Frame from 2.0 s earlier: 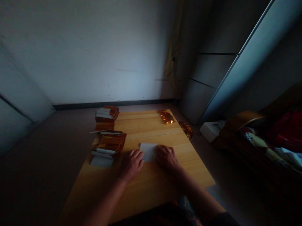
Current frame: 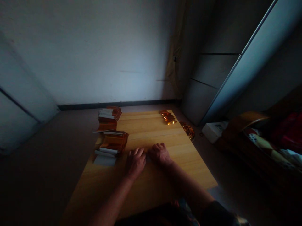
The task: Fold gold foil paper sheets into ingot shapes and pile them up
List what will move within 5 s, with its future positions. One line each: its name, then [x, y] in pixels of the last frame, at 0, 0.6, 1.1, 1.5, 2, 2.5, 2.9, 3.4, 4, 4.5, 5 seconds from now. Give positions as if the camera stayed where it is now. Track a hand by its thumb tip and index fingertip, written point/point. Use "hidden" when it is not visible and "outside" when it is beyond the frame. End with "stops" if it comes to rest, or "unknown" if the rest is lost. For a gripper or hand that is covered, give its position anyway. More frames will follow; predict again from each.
right hand: [150, 153]/[150, 153] [152, 157]/[152, 153] [157, 155]/[157, 151] [155, 161]/[152, 155] [153, 159]/[151, 155] [153, 157]/[152, 154] [154, 153]/[153, 153] [153, 152]/[154, 153] [152, 152]/[153, 152] stops

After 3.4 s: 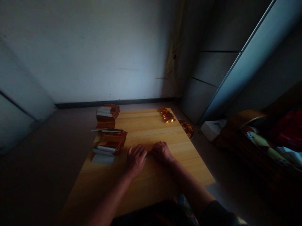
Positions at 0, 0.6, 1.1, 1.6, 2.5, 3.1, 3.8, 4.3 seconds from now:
left hand: [143, 157]/[148, 153] [143, 158]/[148, 154] [144, 158]/[148, 155] [144, 158]/[148, 156] [143, 159]/[148, 156] stops

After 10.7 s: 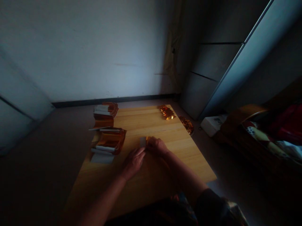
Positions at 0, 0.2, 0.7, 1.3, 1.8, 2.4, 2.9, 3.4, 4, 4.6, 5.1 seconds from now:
left hand: [141, 156]/[147, 153] [141, 156]/[147, 152] [141, 157]/[148, 153] [141, 157]/[148, 154] [141, 157]/[148, 153] [140, 157]/[148, 152] [140, 157]/[147, 154] [141, 158]/[146, 156] [142, 157]/[147, 155] [138, 149]/[140, 150] [138, 149]/[140, 146]
right hand: [147, 147]/[149, 146] [147, 146]/[149, 145] [148, 145]/[148, 145] [152, 145]/[151, 146] [153, 145]/[151, 146] [149, 149]/[146, 148] [150, 149]/[146, 149] [148, 151]/[147, 148] [148, 147]/[147, 144] [147, 148]/[147, 150] [145, 152]/[146, 153]

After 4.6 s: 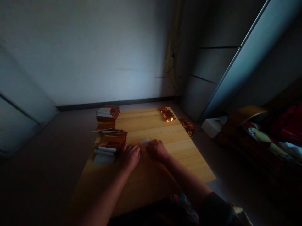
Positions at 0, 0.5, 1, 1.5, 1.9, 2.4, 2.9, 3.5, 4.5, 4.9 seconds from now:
right hand: [147, 150]/[148, 151] [145, 154]/[147, 154] [145, 153]/[146, 153] [146, 150]/[146, 152] [142, 152]/[144, 150] [147, 150]/[147, 151] [146, 149]/[147, 148] [145, 148]/[147, 146] [148, 145]/[147, 146] [148, 146]/[147, 145]

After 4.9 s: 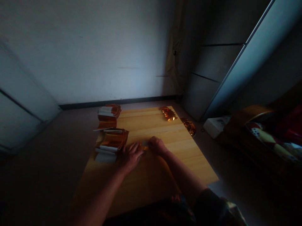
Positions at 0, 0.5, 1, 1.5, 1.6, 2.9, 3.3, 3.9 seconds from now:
left hand: [139, 155]/[144, 152] [142, 150]/[144, 149] [142, 152]/[142, 153] [142, 152]/[145, 145] [142, 152]/[145, 144] [145, 154]/[144, 151] stops
right hand: [150, 145]/[148, 144] [148, 153]/[147, 152] [151, 151]/[150, 150] [148, 151]/[147, 151] [148, 151]/[147, 152] [149, 152]/[147, 152] [148, 150]/[147, 149] [146, 151]/[147, 147]

